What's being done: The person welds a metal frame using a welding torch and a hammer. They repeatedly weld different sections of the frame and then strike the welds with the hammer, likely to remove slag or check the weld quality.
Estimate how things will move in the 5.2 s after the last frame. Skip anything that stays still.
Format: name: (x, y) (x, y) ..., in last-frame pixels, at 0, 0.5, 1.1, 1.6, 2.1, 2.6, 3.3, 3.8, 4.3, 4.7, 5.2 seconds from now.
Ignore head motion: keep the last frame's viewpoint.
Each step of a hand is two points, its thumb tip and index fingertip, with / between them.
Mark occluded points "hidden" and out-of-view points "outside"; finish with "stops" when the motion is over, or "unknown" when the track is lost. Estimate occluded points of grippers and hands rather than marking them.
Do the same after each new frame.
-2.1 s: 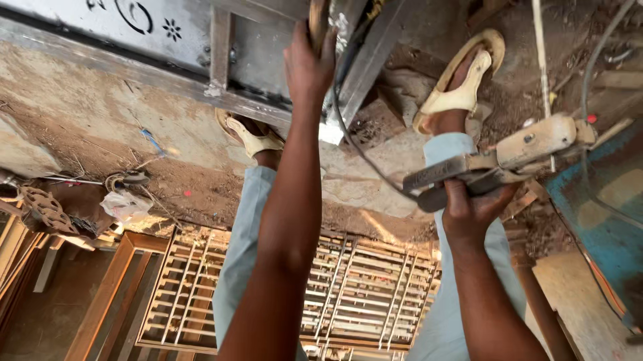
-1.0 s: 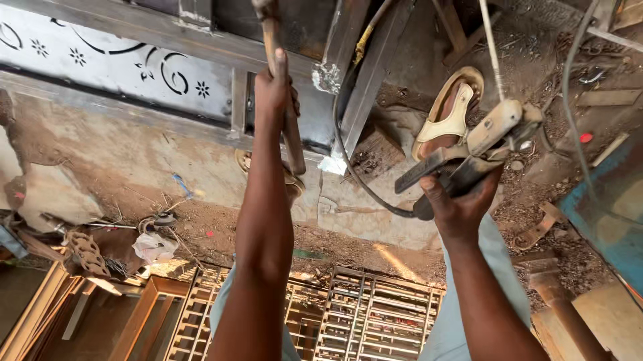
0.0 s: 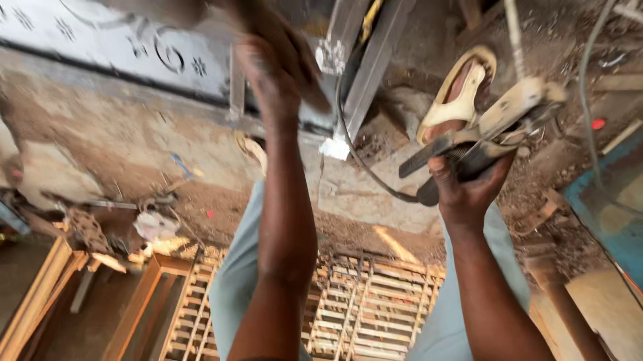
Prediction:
wooden-handled hammer: (246, 25) (311, 77) (337, 78) (330, 37) (341, 8) outside outside outside outside outside (321, 72)
welding electrode holder with rod: (480, 140) (493, 142) (501, 144) (509, 136) (520, 113) (529, 106) (542, 86) (531, 104) (506, 113) (500, 110) (511, 118)
left hand: (258, 51)/(298, 42) (316, 71)/(322, 93) (339, 67)/(340, 94) outside outside outside outside/(308, 7) outside (260, 8)/(272, 15) (322, 9)/(318, 31) (322, 70)/(318, 88)
right hand: (439, 164)/(499, 126) (450, 167)/(511, 124) (453, 167)/(505, 123) (469, 161)/(523, 120) (476, 136)/(525, 98) (488, 128)/(535, 91) (494, 117)/(538, 82) (484, 129)/(534, 91) (469, 137)/(515, 99) (467, 139)/(523, 99) (463, 141)/(522, 94)

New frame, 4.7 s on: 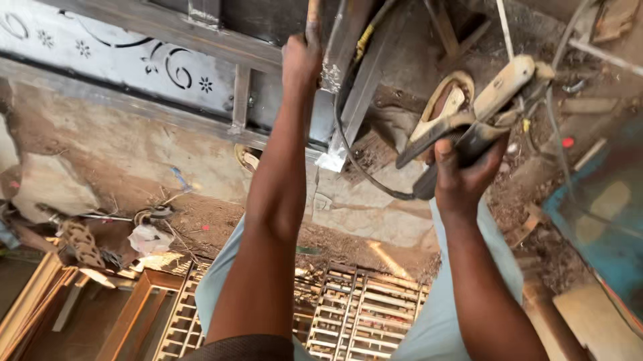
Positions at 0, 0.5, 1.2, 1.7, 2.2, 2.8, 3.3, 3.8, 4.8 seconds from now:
wooden-handled hammer: (313, 25) (317, 89) (225, 181) (222, 138) (207, 118) (240, 102) (240, 72) (256, 51) (291, 4)
welding electrode holder with rod: (474, 125) (484, 132) (442, 134) (433, 127) (410, 142) (414, 113) (389, 91) (367, 87) (434, 70)
left hand: (320, 33)/(316, 52) (318, 87)/(314, 103) (257, 207)/(242, 161) (174, 178)/(188, 121) (217, 133)/(184, 114) (264, 111)/(214, 81) (261, 53)/(239, 60) (271, 57)/(257, 56) (310, 8)/outside
right hand: (447, 150)/(494, 117) (443, 151)/(493, 113) (402, 159)/(449, 116) (395, 159)/(443, 110) (382, 164)/(414, 133) (385, 119)/(410, 91) (363, 118)/(405, 59) (342, 124)/(386, 65) (390, 108)/(438, 66)

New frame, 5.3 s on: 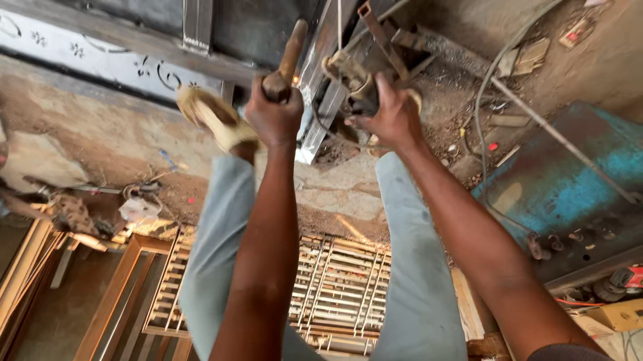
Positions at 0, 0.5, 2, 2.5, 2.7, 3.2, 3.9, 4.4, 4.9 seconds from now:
welding electrode holder with rod: (357, 85) (340, 84) (291, 99) (289, 93) (288, 91) (288, 87) (285, 120) (278, 117) (275, 115)
left hand: (292, 83)/(274, 83) (284, 90)/(266, 84) (223, 16)/(209, 30) (229, 24)/(218, 42) (222, 24)/(212, 39) unknown
right hand: (347, 121)/(379, 75) (336, 108)/(359, 89) (287, 116)/(304, 98) (283, 110)/(301, 91) (284, 108)/(302, 92) (281, 104)/(299, 91) (282, 137)/(298, 118) (270, 130)/(287, 116) (268, 128)/(286, 117)

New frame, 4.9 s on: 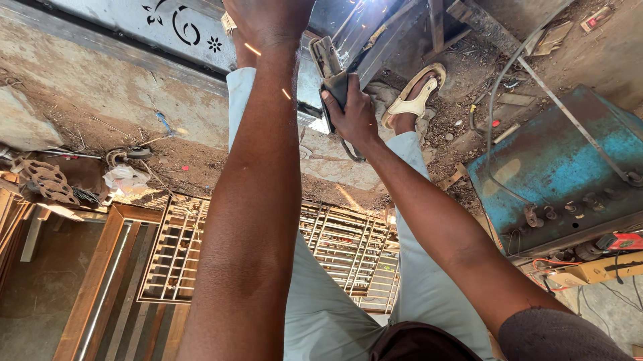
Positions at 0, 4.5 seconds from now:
welding electrode holder with rod: (333, 79) (383, 74)
right hand: (325, 92)/(342, 82) (357, 101)/(381, 76)

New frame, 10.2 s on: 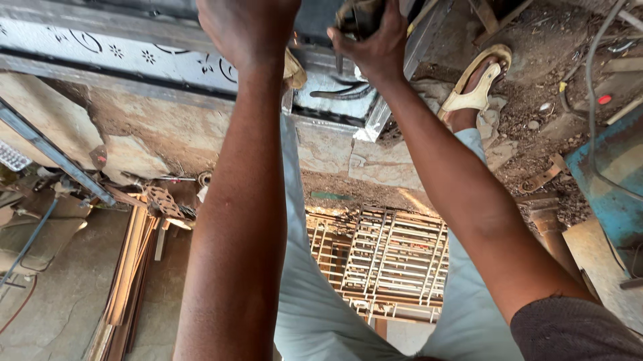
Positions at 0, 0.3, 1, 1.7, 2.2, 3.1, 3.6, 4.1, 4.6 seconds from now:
welding electrode holder with rod: (357, 22) (350, 10) outside outside outside outside outside outside outside

